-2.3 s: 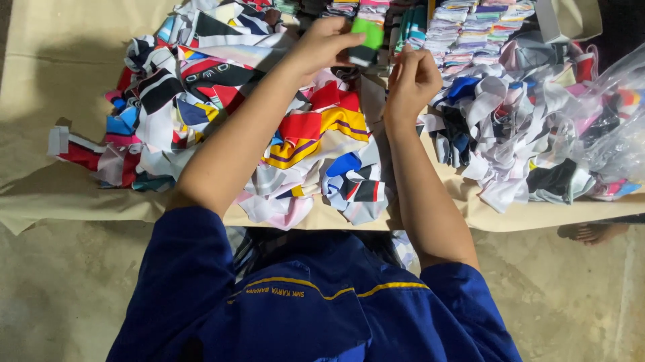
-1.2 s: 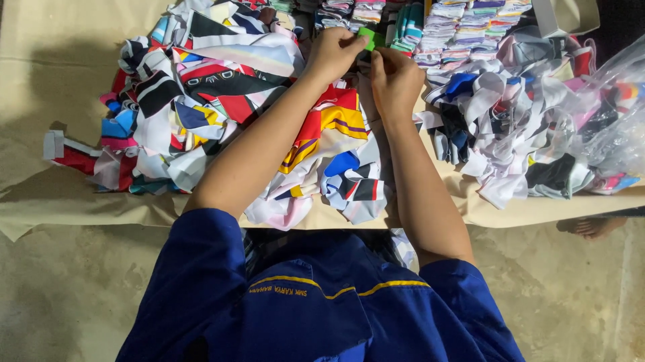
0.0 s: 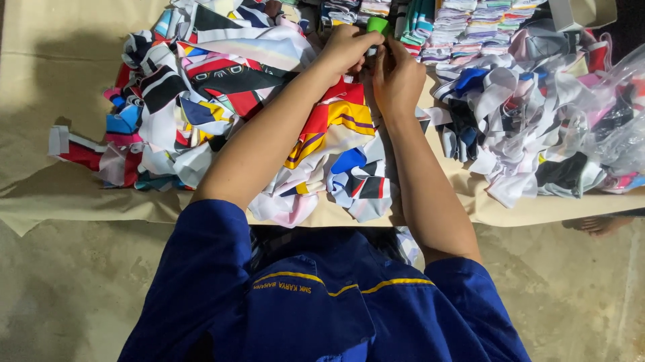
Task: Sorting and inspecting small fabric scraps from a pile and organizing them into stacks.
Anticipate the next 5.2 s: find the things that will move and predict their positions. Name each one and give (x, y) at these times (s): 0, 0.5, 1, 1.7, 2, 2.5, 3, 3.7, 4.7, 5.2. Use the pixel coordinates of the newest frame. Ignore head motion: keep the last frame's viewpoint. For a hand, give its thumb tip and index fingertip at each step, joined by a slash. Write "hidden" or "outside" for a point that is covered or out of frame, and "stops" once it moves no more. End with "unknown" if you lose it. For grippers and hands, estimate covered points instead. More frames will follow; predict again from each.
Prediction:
black fabric strip with white ends: hidden hidden hidden hidden hidden (349, 57) (348, 52) (355, 49) (321, 69) (273, 56)
left hand: (380, 39)/(377, 47) (381, 32)/(367, 44) (377, 31)/(368, 46) (353, 39)/(349, 42) (354, 42)/(355, 48) (343, 60)/(345, 50) (348, 59)/(344, 54) (359, 51)/(360, 28) (312, 36)/(323, 35) outside
right hand: (381, 47)/(387, 35) (372, 68)/(372, 66) (372, 51)/(378, 61) (353, 64)/(356, 38) (346, 70)/(346, 49) (358, 59)/(368, 28) (363, 57)/(382, 45) (360, 52)/(365, 55) (335, 77)/(347, 86) (334, 92)/(325, 85)

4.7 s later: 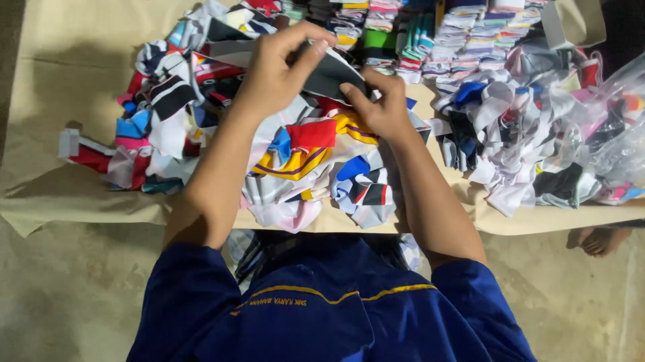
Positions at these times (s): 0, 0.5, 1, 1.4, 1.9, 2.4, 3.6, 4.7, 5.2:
black fabric strip with white ends: (331, 76) (285, 63) (304, 50) (292, 76) (335, 77) (325, 75) (332, 82) (336, 81) (338, 82)
left hand: (325, 44)/(335, 44) (241, 4)/outside outside outside (354, 67)/(329, 80) (334, 65)/(333, 49) (336, 71)/(335, 77) (338, 74)/(325, 84) (342, 75)/(325, 86)
right hand: (344, 84)/(354, 94) (342, 99)/(333, 92) (387, 84)/(382, 65) (378, 133)/(369, 118) (368, 71)/(357, 52) (353, 85)/(342, 68) (354, 77)/(362, 89) (354, 76)/(358, 85) (358, 75)/(360, 82)

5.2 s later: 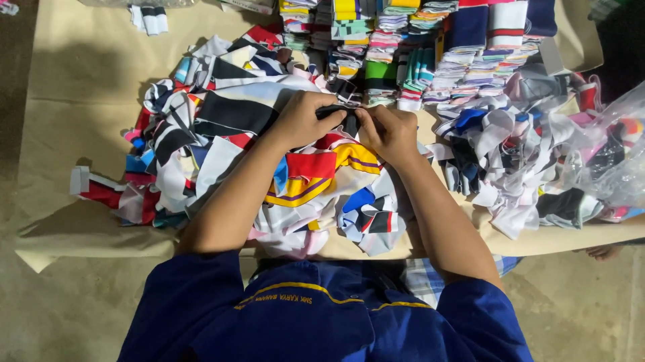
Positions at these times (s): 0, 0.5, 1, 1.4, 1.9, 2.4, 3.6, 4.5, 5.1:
black fabric strip with white ends: (341, 118) (341, 117) (341, 113) (348, 103) (343, 106) (344, 107) (351, 103) (340, 120) (343, 81)
left hand: (344, 112)/(328, 124) (347, 111)/(325, 125) (344, 101)/(329, 123) (338, 86)/(328, 113) (341, 91)/(332, 115) (343, 90)/(333, 115) (347, 94)/(335, 113) (346, 113)/(343, 123) (358, 81)/(352, 77)
right hand: (360, 110)/(361, 116) (359, 112)/(359, 117) (361, 110)/(362, 117) (369, 108)/(363, 105) (363, 115)/(361, 110) (362, 113)/(364, 115) (375, 105)/(378, 115) (412, 120)/(417, 95) (330, 167)/(325, 175)

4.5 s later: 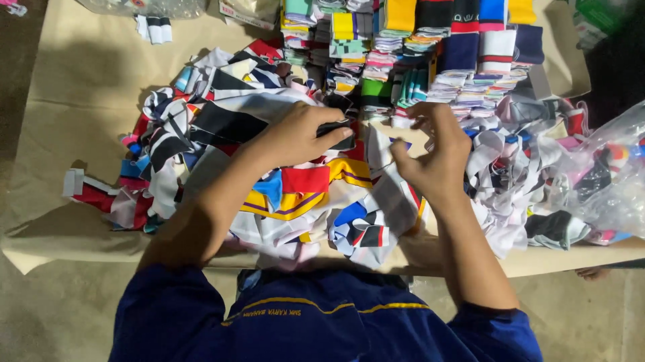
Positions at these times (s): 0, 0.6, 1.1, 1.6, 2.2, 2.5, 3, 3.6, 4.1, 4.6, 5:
black fabric strip with white ends: (337, 135) (341, 98) (335, 129) (316, 123) (300, 115) (291, 117) (273, 91) (210, 60) (211, 67) (363, 79) (346, 117)
bunch of multicolored fabric scraps: (321, 211) (321, 211) (321, 211) (321, 211) (321, 211) (317, 210) (302, 203) (286, 198) (270, 198) (298, 205) (314, 205)
left hand: (342, 129)/(339, 138) (355, 98)/(350, 94) (347, 133)/(348, 127) (330, 126)/(322, 128) (311, 103)/(302, 113) (294, 106)/(284, 117) (280, 77)/(277, 90) (201, 42)/(209, 49) (204, 50)/(196, 74) (384, 70)/(347, 81) (361, 106)/(355, 115)
right hand: (407, 139)/(412, 115) (324, 182)/(319, 189) unknown

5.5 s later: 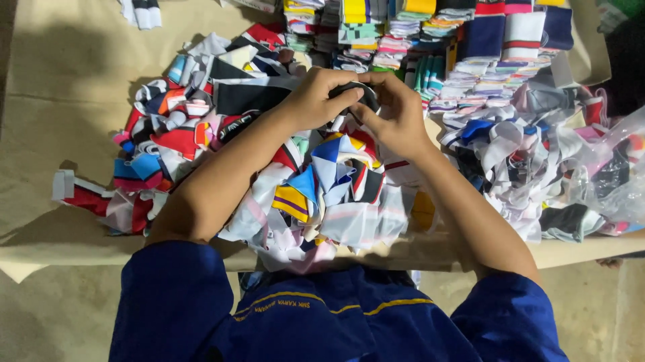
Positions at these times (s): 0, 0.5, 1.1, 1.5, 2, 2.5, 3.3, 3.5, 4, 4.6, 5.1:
black fabric strip with white ends: (357, 97) (336, 81) (353, 113) (364, 125) (356, 112) (359, 108) (348, 97) (345, 98) (367, 113) (354, 95) (363, 100)
left hand: (359, 89)/(360, 96) (344, 75)/(350, 82) (356, 106)/(355, 117) (370, 133)/(391, 108) (367, 113)/(372, 117) (370, 113)/(381, 106) (360, 82)/(361, 95) (358, 81)/(365, 82) (367, 111)/(366, 123) (358, 84)/(332, 106) (356, 103)/(332, 115)
right hand: (354, 104)/(358, 77) (354, 59)/(346, 63) (373, 118)/(373, 117) (378, 117)/(374, 127) (408, 115)/(416, 107) (377, 117)/(381, 114) (348, 140)/(360, 104) (365, 127)/(361, 126) (388, 119)/(393, 103) (372, 124)/(373, 109) (386, 124)/(387, 102)

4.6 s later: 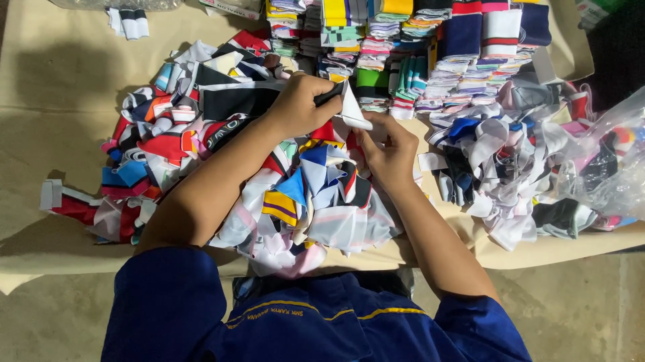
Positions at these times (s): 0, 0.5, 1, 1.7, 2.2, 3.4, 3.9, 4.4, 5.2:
black fabric strip with white ends: (341, 103) (350, 107) (352, 105) (351, 119) (349, 116) (349, 127) (351, 124) (368, 108) (303, 122)
left hand: (345, 92)/(319, 113) (343, 110)/(320, 122) (351, 110)/(323, 115) (353, 115)/(372, 106) (353, 125)/(347, 122) (368, 117)/(350, 116) (366, 108)/(347, 117) (349, 99)/(342, 101) (176, 123)/(166, 123)
right hand: (358, 130)/(359, 116) (372, 130)/(373, 109) (389, 114)/(385, 109) (377, 116)/(373, 120) (373, 120)/(367, 118) (359, 134)/(356, 137) (362, 127)/(363, 137) (447, 113)/(443, 121) (491, 118)/(478, 132)

